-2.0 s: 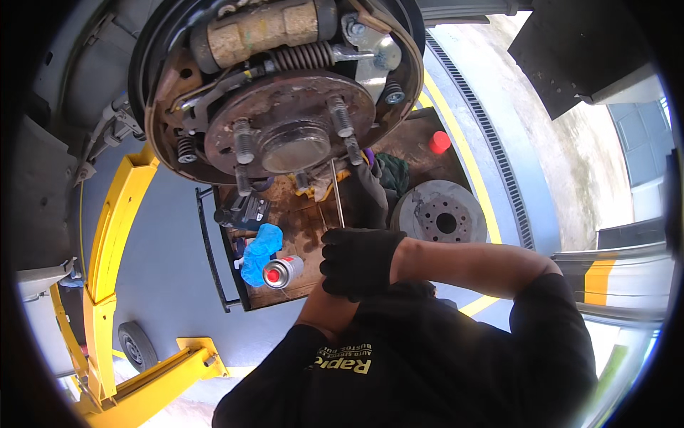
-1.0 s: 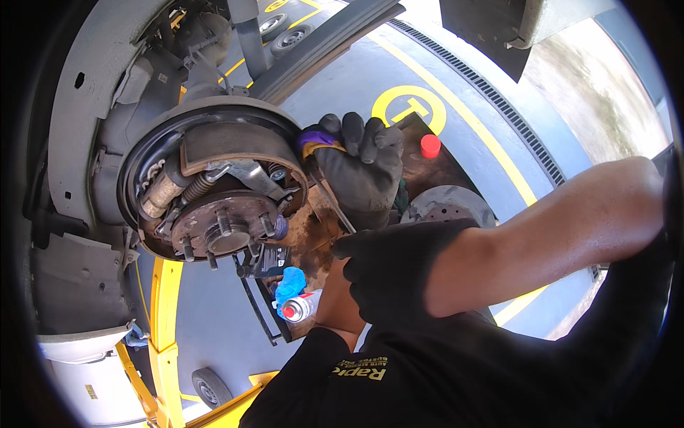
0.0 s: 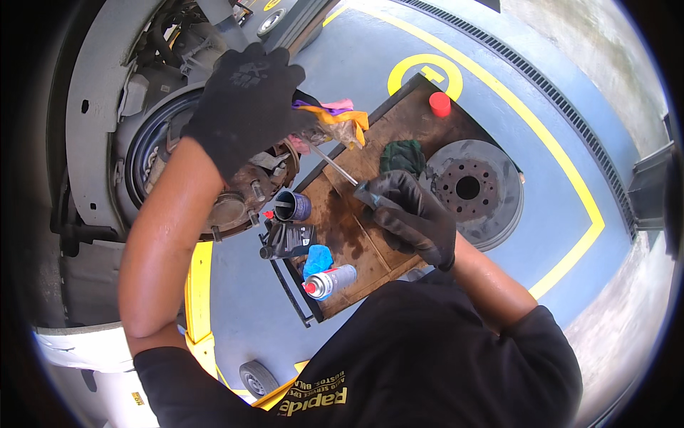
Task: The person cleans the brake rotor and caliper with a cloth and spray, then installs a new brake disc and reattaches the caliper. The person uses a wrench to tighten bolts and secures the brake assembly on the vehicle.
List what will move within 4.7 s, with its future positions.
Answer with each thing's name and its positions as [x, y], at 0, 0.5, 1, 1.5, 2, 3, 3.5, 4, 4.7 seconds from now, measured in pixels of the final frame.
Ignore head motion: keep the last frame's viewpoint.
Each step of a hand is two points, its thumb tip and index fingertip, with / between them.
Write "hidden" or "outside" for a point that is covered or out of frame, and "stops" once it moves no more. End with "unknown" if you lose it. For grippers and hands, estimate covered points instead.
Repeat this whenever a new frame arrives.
long screwdriver with dark blue handle: [356, 185] [320, 162] [361, 136] [363, 141] [239, 125] [354, 147] [388, 153] [334, 74] [336, 204]
dirty yellow, pink and purple rag: [331, 121] [260, 83] [303, 71] [297, 84] [194, 83] [323, 86] [349, 92] [375, 98] [292, 209]
left hand: [293, 98]/[292, 70] [192, 82]/[203, 56] [220, 79]/[232, 50] [229, 86]/[256, 47] [138, 129]/[131, 105] [278, 69]/[282, 57] [372, 111]/[369, 84] [361, 133]/[355, 111] [288, 221]/[287, 209]
right hand: [382, 221]/[369, 195] [345, 201]/[325, 145] [395, 164]/[372, 127] [391, 164]/[364, 124] [295, 138]/[257, 108] [382, 179]/[364, 138] [382, 172]/[376, 133] [356, 63]/[344, 48] [356, 210]/[336, 193]

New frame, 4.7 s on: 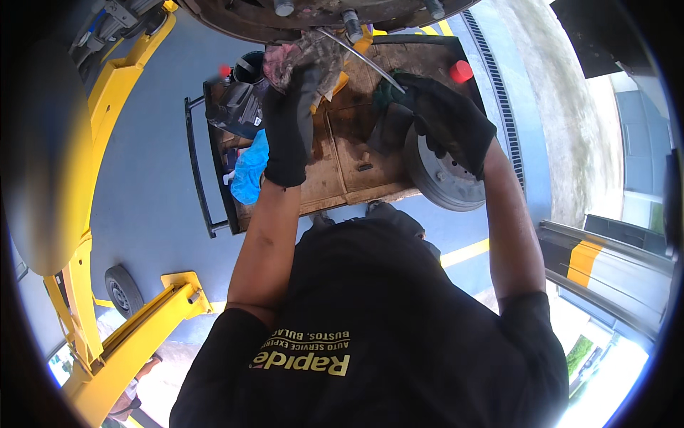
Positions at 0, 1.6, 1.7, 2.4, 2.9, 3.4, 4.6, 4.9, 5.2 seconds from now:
long screwdriver with dark blue handle: [402, 89] hidden hidden hidden [162, 105] hidden hidden hidden [564, 44]
dirty yellow, pink and purple rag: [310, 64] [383, 70] [292, 35] [252, 6] outside hidden outside [605, 26] [518, 22]
left hand: [305, 75]/[306, 60] [346, 32]/[339, 23] [273, 30]/[276, 25] [245, 0]/[237, 2] unknown

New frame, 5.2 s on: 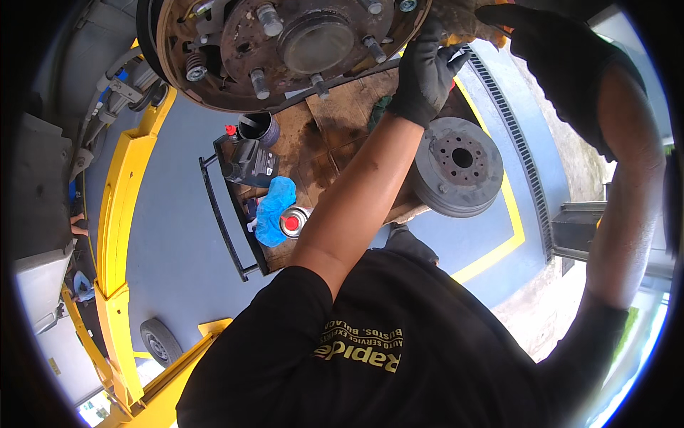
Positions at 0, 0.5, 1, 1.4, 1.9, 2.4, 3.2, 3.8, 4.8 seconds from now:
long screwdriver with dark blue handle: [504, 32] [399, 100] [426, 95] [393, 116] [256, 166] [272, 132] [407, 182] [448, 208] [449, 106]
dirty yellow, pink and purple rag: [468, 24] [343, 112] [393, 92] [364, 94] [204, 91] [193, 74] [331, 168] [327, 146] [372, 56]
left hand: [424, 29]/[435, 20] [304, 111]/[309, 89] [357, 98]/[364, 92] [337, 104]/[342, 101] [177, 108]/[184, 91] [211, 98]/[207, 82] [304, 154]/[319, 128] [317, 120]/[324, 110] [356, 69]/[359, 53]
right hand: [516, 44]/[502, 25] [422, 96]/[407, 87] [436, 105]/[420, 86] [413, 123]/[395, 102] [280, 158]/[258, 161] [275, 151]/[270, 109] [419, 214]/[414, 183] [460, 230]/[445, 203] [459, 126]/[444, 90]

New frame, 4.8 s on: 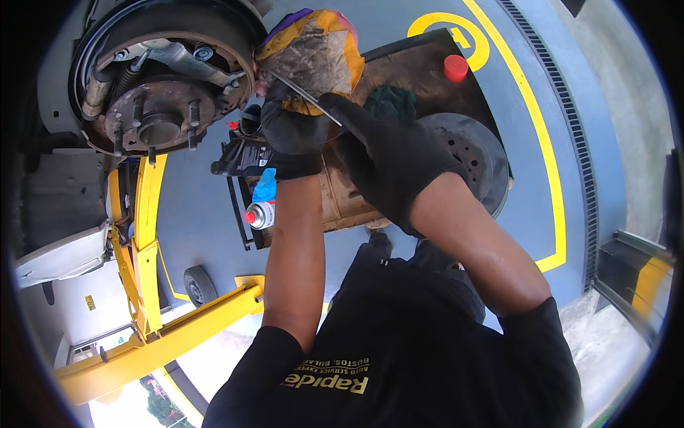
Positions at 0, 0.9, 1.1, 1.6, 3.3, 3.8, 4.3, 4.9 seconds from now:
long screwdriver with dark blue handle: [338, 123] [329, 109] [279, 149] [322, 211] [395, 198] [388, 208] [385, 198] [391, 205]
dirty yellow, pink and purple rag: [312, 59] [359, 56] [296, 114] [252, 181] [290, 197] [266, 106] [269, 106] [249, 68]
left hand: [276, 86]/[289, 62] [317, 67]/[324, 55] [266, 97]/[274, 87] [238, 171]/[236, 146] [270, 175]/[266, 158] [269, 111]/[244, 87] [266, 111]/[249, 84] [276, 85]/[219, 70]
right hand: [356, 148]/[334, 103] [338, 132]/[343, 97] [294, 158]/[288, 121] [323, 222]/[329, 191] [408, 212]/[396, 191] [400, 219]/[391, 200] [391, 208]/[380, 186] [400, 215]/[391, 196]

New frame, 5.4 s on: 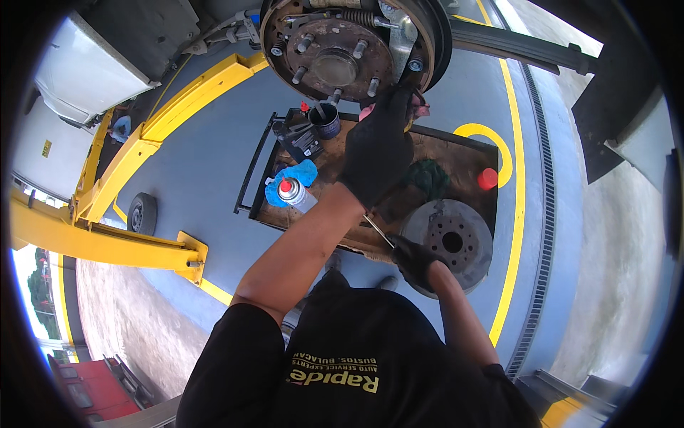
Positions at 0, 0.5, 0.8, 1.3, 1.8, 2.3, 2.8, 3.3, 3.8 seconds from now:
long screwdriver with dark blue handle: [391, 245] [402, 243] [404, 251] [385, 243] [389, 251] [381, 213] [367, 222] stops
dirty yellow, pink and purple rag: [415, 107] [451, 97] [448, 91] [428, 74] [426, 108] [337, 209] [301, 182] [346, 149] [277, 113]
left hand: [402, 135]/[412, 97] [434, 55]/[434, 37] [419, 49]/[417, 30] [423, 92]/[428, 73] [433, 89]/[434, 72] [339, 200]/[343, 186] [275, 157]/[297, 149] [257, 140]/[278, 136] [252, 159]/[271, 161]
right hand: [397, 255]/[392, 239] [407, 255]/[403, 238] [410, 265]/[404, 250] [393, 253]/[386, 236] [394, 261]/[391, 243] [379, 244]/[382, 218] [364, 230]/[371, 210] [339, 137]/[348, 124] [290, 91]/[309, 77]

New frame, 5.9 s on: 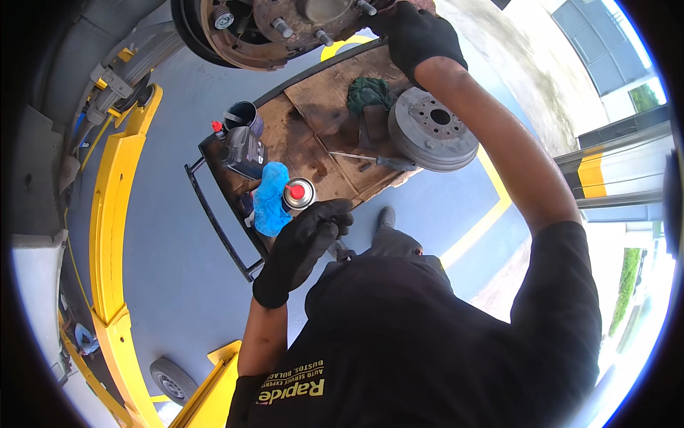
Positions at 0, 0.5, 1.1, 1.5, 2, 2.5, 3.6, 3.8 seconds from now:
dirty yellow, pink and purple rag: [417, 9] [417, 54] [416, 34] [396, 36] [285, 102] [288, 70] [292, 121] [279, 114]
left hand: [326, 224]/[340, 206] [305, 232]/[319, 216] [317, 229]/[331, 213] [368, 218]/[377, 200] [327, 201]/[330, 186] [327, 248]/[322, 233] [306, 163]/[289, 142] [296, 155]/[273, 135]
right hand: [397, 33]/[373, 19] [419, 13]/outside [354, 32]/[349, 10] [353, 50]/[345, 38] [303, 100]/[299, 62] [251, 104]/[242, 58] [324, 127]/[302, 107] [314, 127]/[290, 99]

